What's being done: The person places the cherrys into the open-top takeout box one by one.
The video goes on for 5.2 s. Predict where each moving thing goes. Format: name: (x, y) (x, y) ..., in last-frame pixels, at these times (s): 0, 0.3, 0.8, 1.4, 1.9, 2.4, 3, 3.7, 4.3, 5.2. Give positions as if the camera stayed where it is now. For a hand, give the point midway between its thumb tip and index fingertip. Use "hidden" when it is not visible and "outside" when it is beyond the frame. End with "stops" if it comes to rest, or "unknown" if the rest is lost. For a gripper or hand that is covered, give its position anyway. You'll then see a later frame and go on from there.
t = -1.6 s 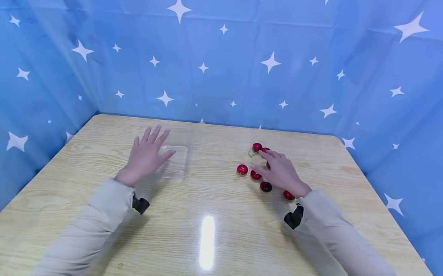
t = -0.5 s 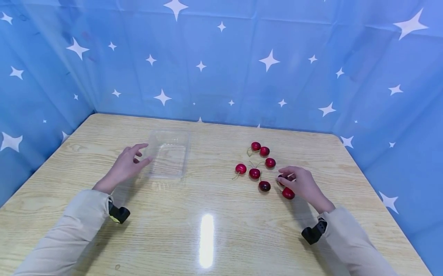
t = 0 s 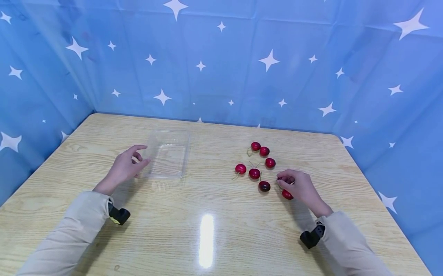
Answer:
red cherry with stem: (287, 194) (287, 193) (287, 193) (286, 192) (282, 186) (280, 180) (265, 170) (240, 159) (217, 150) (182, 138)
right hand: (284, 179) (283, 180) (284, 181) (288, 181) (292, 178) (290, 173) (276, 163) (249, 151) (224, 139) (186, 126)

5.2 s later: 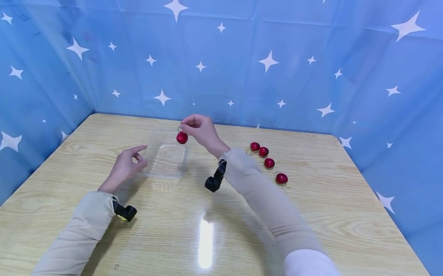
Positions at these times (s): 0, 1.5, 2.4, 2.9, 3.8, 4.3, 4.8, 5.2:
red cherry with stem: (182, 138) (167, 145) (165, 149) stops
right hand: (186, 126) (170, 135) (168, 139) (165, 139) (186, 150) (223, 145) (233, 156) (241, 167)

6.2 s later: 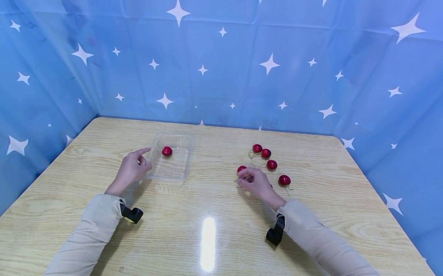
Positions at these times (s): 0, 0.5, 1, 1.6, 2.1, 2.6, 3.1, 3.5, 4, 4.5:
red cherry with stem: (242, 170) (242, 170) (242, 169) (240, 171) (238, 172) (237, 173) (236, 173) (234, 175) (236, 180) (232, 177)

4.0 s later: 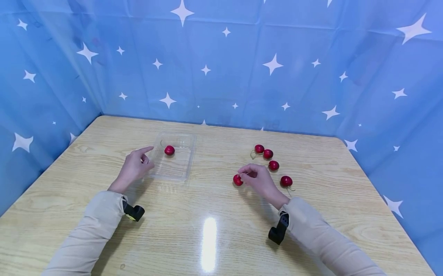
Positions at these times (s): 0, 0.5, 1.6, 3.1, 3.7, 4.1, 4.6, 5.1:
red cherry with stem: (238, 180) (234, 177) (222, 170) (190, 158) (183, 145) (183, 142) (178, 142) (178, 144)
right hand: (245, 174) (242, 172) (229, 163) (193, 150) (187, 136) (187, 134) (182, 133) (183, 135)

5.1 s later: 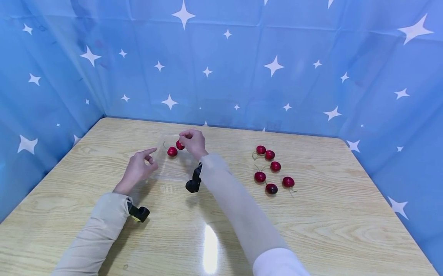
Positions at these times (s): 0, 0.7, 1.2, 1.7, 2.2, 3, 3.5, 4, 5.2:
right hand: (185, 136) (183, 137) (183, 139) (182, 139) (181, 138) (182, 142) (186, 152) (212, 156) (259, 164)

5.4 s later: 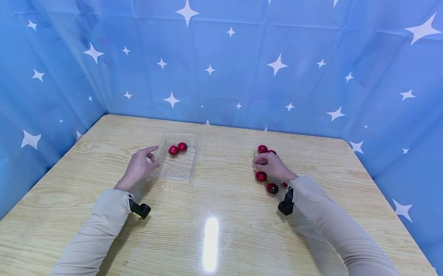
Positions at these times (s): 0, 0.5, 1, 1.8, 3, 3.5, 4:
red cherry with stem: (261, 176) (260, 177) (258, 178) (252, 180) (243, 178) (236, 178) (235, 175)
right hand: (260, 165) (259, 165) (257, 165) (253, 166) (249, 165) (245, 166) (240, 165)

